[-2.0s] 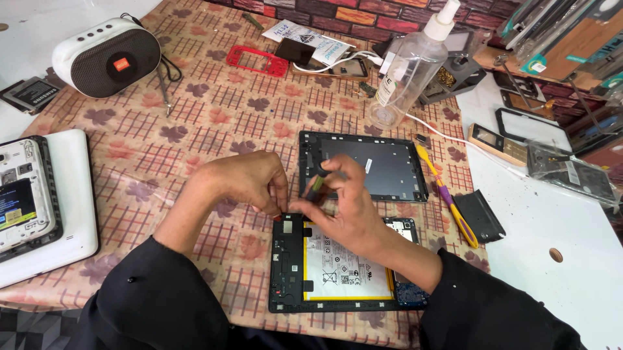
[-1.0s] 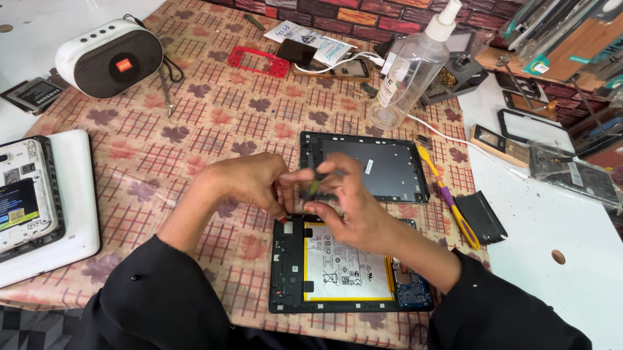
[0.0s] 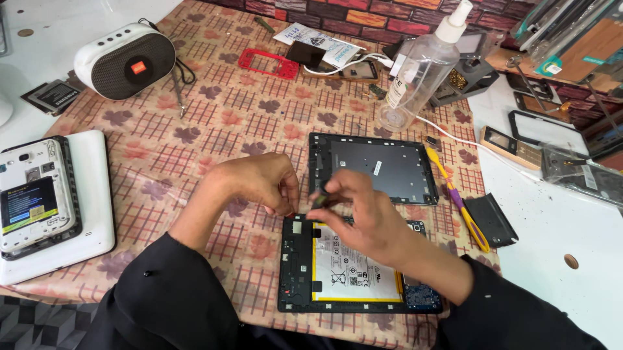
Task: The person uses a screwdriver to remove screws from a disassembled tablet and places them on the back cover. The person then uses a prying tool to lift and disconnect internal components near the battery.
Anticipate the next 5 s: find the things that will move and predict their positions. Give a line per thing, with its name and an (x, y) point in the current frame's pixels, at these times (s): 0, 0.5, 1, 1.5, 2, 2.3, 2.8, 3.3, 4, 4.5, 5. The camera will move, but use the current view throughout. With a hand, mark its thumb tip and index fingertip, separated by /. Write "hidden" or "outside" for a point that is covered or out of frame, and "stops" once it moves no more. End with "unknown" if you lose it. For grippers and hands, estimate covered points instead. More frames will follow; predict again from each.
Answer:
black and green precision screwdriver: (320, 200) (382, 136) (415, 135) (401, 128) (395, 131) (397, 129) (330, 169) (323, 174) (317, 183) stops
right hand: (317, 215)/(332, 184) (371, 154)/(402, 102) (407, 146)/(434, 105) (391, 148)/(427, 102) (385, 148)/(420, 105) (385, 146)/(420, 103) (325, 188)/(353, 136) (318, 195)/(341, 144) (317, 201)/(337, 152) stops

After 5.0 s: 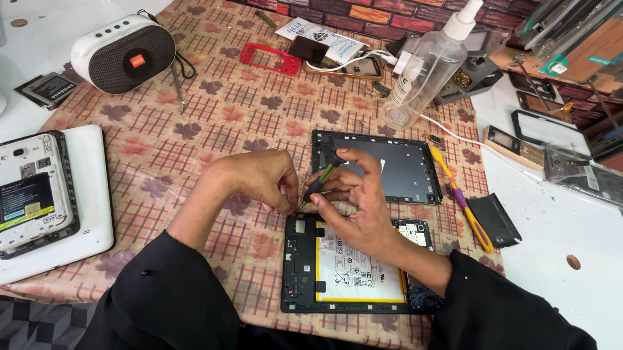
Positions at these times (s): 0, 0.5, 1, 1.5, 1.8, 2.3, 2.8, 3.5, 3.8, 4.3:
black and green precision screwdriver: (319, 182) (325, 179) (325, 178) (328, 183) (329, 186) (332, 181) (339, 175) (360, 160) (363, 160) (369, 168)
left hand: (284, 211)/(292, 207) (285, 210)/(292, 206) (287, 208)/(287, 206) (279, 227)/(290, 208) (285, 238)/(292, 210) (291, 214)/(299, 209) (291, 208)/(298, 202) (310, 201)/(316, 193) (315, 204)/(315, 195) (313, 208)/(314, 196)
right hand: (317, 199)/(342, 152) (321, 197)/(347, 151) (321, 197)/(349, 152) (323, 200)/(350, 159) (325, 203)/(354, 160) (328, 198)/(357, 155) (333, 191)/(366, 150) (353, 178)/(393, 136) (357, 178)/(400, 134) (361, 186)/(409, 147)

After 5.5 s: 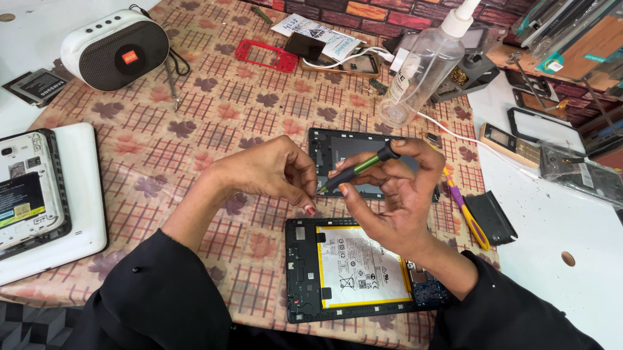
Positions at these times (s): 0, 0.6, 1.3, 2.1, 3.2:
black and green precision screwdriver: (356, 169) (324, 190) (324, 192) (325, 191) (316, 197)
left hand: (305, 209)/(308, 199) (287, 221)/(297, 218) (284, 220)/(293, 218) (286, 220)/(293, 215) (279, 218)/(292, 215)
right hand: (347, 187)/(392, 146) (321, 209)/(344, 166) (321, 207)/(346, 170) (322, 208)/(347, 170) (314, 214)/(333, 172)

